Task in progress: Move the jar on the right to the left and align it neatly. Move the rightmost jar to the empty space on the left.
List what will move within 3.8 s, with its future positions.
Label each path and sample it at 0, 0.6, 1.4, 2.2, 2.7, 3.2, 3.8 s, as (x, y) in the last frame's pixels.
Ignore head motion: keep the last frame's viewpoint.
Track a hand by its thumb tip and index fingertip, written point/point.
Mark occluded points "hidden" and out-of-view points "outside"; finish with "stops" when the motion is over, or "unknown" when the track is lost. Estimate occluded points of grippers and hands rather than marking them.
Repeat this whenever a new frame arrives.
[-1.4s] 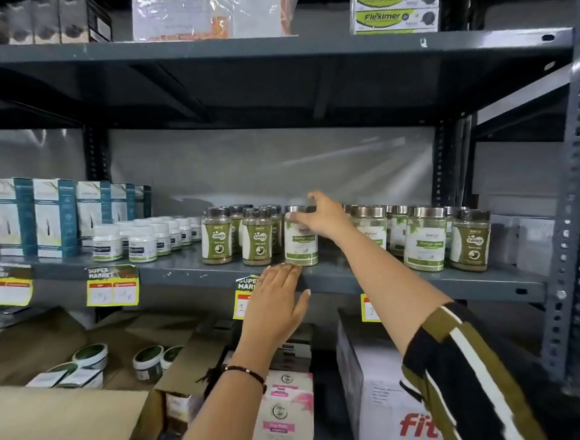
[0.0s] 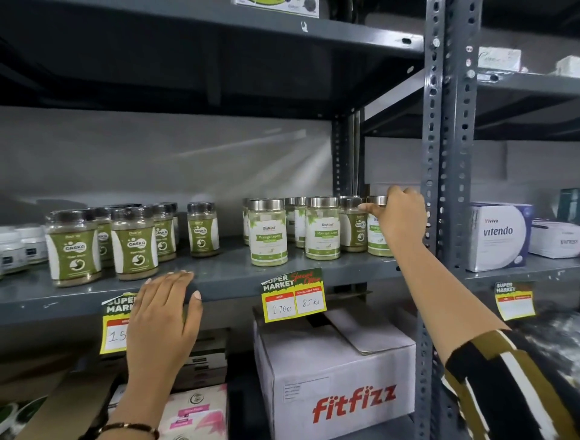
silver-lidded jar with white and green label: (382, 227) (376, 224) (376, 224) (376, 224) (380, 223) (369, 225) (368, 225)
dark-lidded jar with olive green label: (353, 224) (350, 225) (230, 188) (188, 237) stops
right hand: (359, 202)/(392, 203) (341, 208)/(351, 203) (207, 157)/(230, 158) (175, 194)/(205, 178) (358, 232)/(400, 206) (353, 239)/(394, 222) (354, 241)/(387, 234)

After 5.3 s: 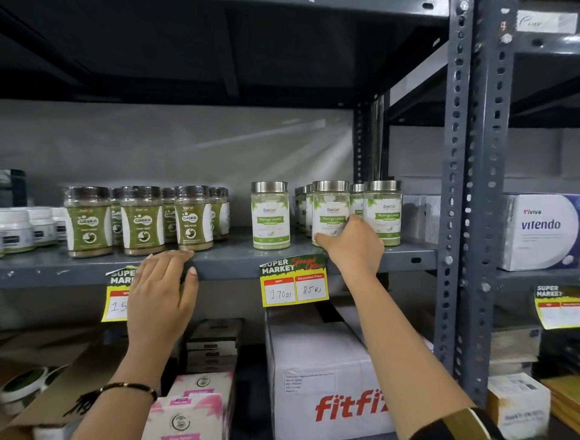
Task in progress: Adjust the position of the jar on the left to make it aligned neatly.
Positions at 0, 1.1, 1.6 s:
right hand: (317, 233)/(343, 227) (195, 215)/(211, 198) (182, 220)/(202, 219)

